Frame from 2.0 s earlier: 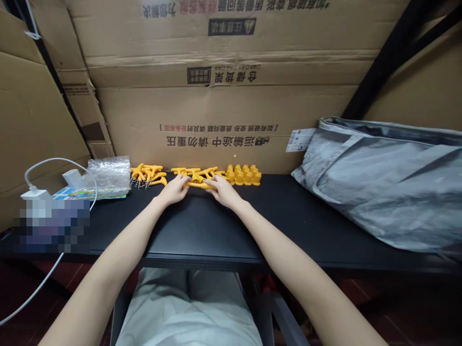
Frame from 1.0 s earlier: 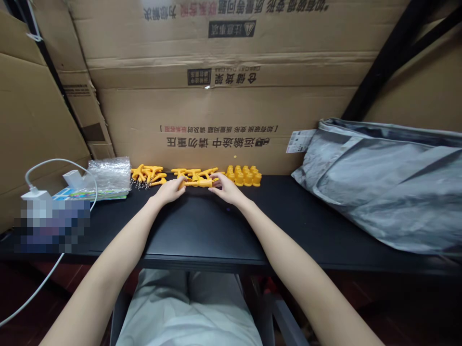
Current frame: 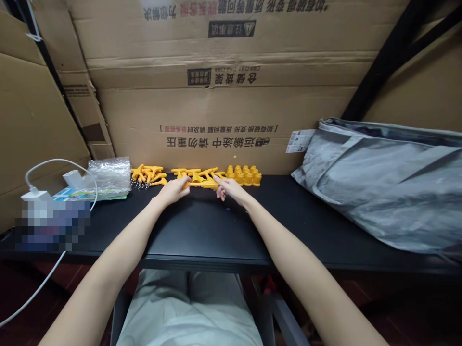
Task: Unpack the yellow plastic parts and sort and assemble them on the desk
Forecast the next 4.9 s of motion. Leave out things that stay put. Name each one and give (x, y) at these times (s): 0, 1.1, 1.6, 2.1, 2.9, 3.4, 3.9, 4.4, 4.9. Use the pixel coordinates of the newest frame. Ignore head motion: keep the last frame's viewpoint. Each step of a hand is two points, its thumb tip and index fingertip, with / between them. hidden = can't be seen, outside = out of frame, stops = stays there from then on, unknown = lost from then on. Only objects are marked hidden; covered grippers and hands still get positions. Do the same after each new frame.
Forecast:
yellow T-handle corkscrew: (192, 185) (191, 183) (191, 185) (190, 184) (189, 184) (189, 184) (209, 159) (219, 166) (218, 169)
yellow flared plastic sleeve: (209, 185) (208, 184) (208, 185) (207, 185) (205, 183) (205, 185) (227, 167) (226, 175) (224, 178)
left hand: (187, 188)/(190, 183) (187, 188)/(190, 182) (187, 188)/(189, 183) (185, 188)/(187, 184) (190, 188)/(186, 182) (190, 188)/(187, 182) (188, 182)/(185, 169) (188, 190)/(188, 192) (188, 190)/(188, 193)
right hand: (211, 176)/(215, 191) (212, 172)/(214, 184) (209, 178)/(214, 189) (208, 175)/(211, 188) (206, 185)/(210, 180) (205, 184)/(211, 184) (226, 165)/(233, 167) (226, 181)/(222, 171) (221, 180)/(224, 167)

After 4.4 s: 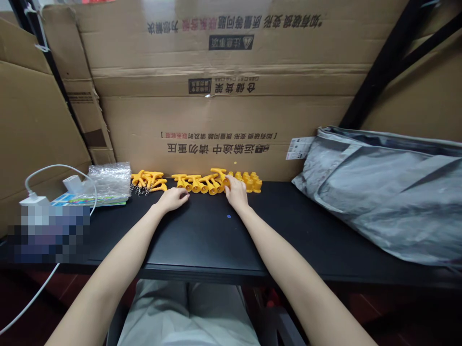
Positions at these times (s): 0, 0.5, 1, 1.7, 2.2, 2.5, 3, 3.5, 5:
yellow T-handle corkscrew: (162, 187) (162, 187) (162, 187) (162, 187) (162, 187) (163, 188) (165, 189) (180, 198) (185, 196)
yellow flared plastic sleeve: hidden hidden hidden (237, 191) (212, 200) (209, 199) (208, 200) (208, 200) (211, 195)
left hand: (188, 196)/(188, 198) (188, 196)/(188, 199) (187, 196)/(187, 199) (158, 190)/(158, 184) (158, 190)/(159, 182) (156, 188)/(159, 181) (165, 179)/(165, 178) (185, 196)/(179, 198) (181, 198)/(181, 193)
right hand: (226, 187)/(223, 177) (221, 187)/(224, 173) (238, 189)/(234, 182) (238, 195)/(236, 190) (211, 201)/(206, 193) (207, 203)/(209, 199) (205, 205)/(210, 203) (205, 205)/(209, 203) (216, 198)/(211, 193)

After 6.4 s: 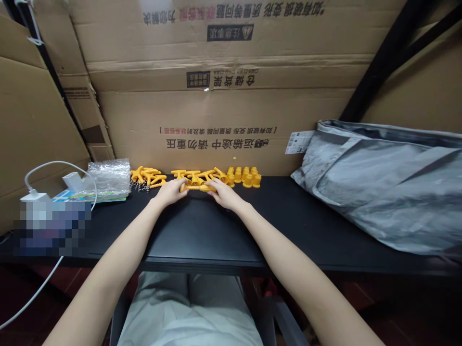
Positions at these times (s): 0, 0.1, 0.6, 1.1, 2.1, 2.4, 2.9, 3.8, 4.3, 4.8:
yellow T-handle corkscrew: (189, 187) (189, 188) (191, 186) (188, 185) (190, 185) (187, 186) (187, 185) (188, 186) (190, 179) (203, 164)
yellow flared plastic sleeve: (206, 188) (206, 188) (206, 186) (206, 186) (208, 185) (205, 185) (204, 186) (205, 186) (209, 180) (214, 174)
left hand: (186, 190)/(187, 186) (187, 190)/(188, 185) (187, 189)/(190, 183) (186, 188)/(188, 183) (188, 188)/(191, 184) (185, 188)/(187, 185) (188, 188)/(186, 184) (189, 190)/(188, 183) (190, 186)/(186, 166) (165, 184)/(166, 177)
right hand: (208, 192)/(202, 186) (208, 191)/(202, 185) (209, 189)/(201, 184) (207, 190)/(208, 184) (211, 174)/(212, 193) (205, 189)/(206, 181) (207, 183)/(208, 191) (205, 182)/(208, 189) (212, 174)/(212, 177) (210, 177)/(209, 168)

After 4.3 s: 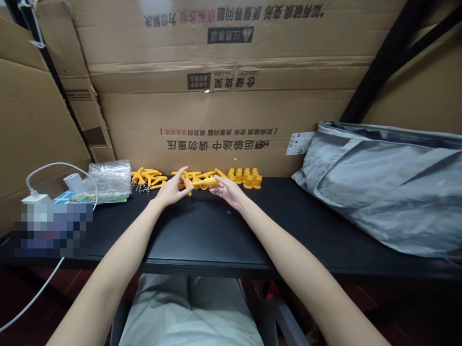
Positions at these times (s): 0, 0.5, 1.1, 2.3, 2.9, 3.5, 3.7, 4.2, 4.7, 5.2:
yellow T-handle corkscrew: (191, 181) (204, 165) (212, 170) hidden hidden hidden hidden hidden hidden hidden
yellow T-handle corkscrew: hidden hidden hidden (148, 168) (157, 166) (154, 173) (154, 174) (156, 176) (161, 176) (169, 176)
yellow flared plastic sleeve: hidden hidden hidden hidden hidden hidden hidden (243, 186) (234, 193) (201, 190)
left hand: (191, 187)/(187, 168) (166, 185)/(166, 178) (160, 189)/(164, 187) (149, 172)/(148, 169) (157, 171)/(154, 167) (151, 165)/(153, 167) (146, 166)/(153, 169) (142, 166)/(153, 167) (147, 166)/(162, 168) (154, 165)/(168, 167)
right hand: (213, 176)/(213, 179) (211, 178)/(210, 170) (218, 183)/(216, 174) (243, 170)/(243, 158) (255, 177)/(255, 168) (240, 181)/(238, 179) (242, 181)/(242, 177) (244, 185)/(247, 180) (230, 196)/(233, 190) (198, 194)/(196, 188)

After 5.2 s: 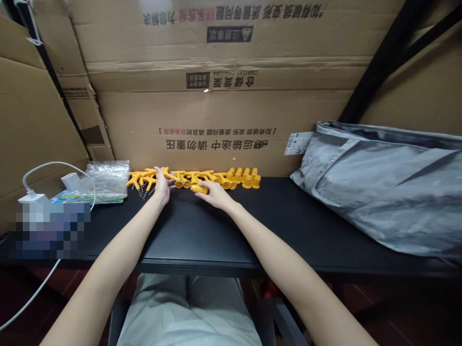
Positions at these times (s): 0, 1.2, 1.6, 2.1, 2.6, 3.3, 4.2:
yellow T-handle corkscrew: (167, 176) (186, 186) stops
left hand: (152, 165)/(166, 166) (188, 190)/(187, 183) stops
right hand: (196, 194)/(194, 187) (202, 190)/(200, 185) (203, 190)/(199, 183) (204, 179)/(207, 187) (201, 183)/(207, 194) (206, 176)/(212, 191) (208, 172)/(210, 193)

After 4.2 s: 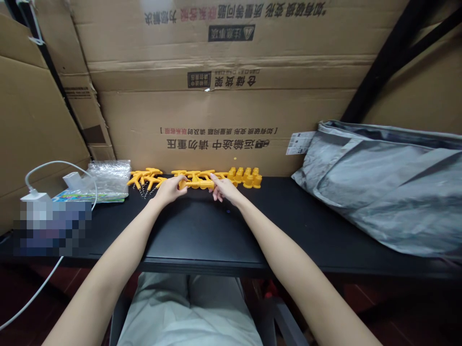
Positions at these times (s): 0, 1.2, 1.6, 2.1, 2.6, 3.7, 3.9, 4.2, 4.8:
yellow T-handle corkscrew: (188, 184) (188, 184) (188, 184) (188, 183) (186, 183) (187, 184) (187, 184) (183, 183) (194, 167)
yellow flared plastic sleeve: (206, 185) (205, 184) (206, 185) (206, 184) (203, 183) (204, 184) (204, 185) (200, 183) (212, 172)
left hand: (185, 188)/(187, 182) (187, 189)/(186, 182) (188, 189)/(186, 182) (188, 188)/(186, 181) (187, 187)/(185, 180) (187, 188)/(185, 181) (187, 188)/(185, 181) (183, 187)/(182, 180) (180, 182)/(178, 169)
right hand: (209, 171)/(211, 192) (206, 181)/(210, 187) (205, 175)/(213, 189) (208, 173)/(210, 190) (204, 184)/(205, 177) (204, 182)/(204, 184) (204, 180)/(204, 183) (200, 187)/(201, 182) (208, 176)/(213, 168)

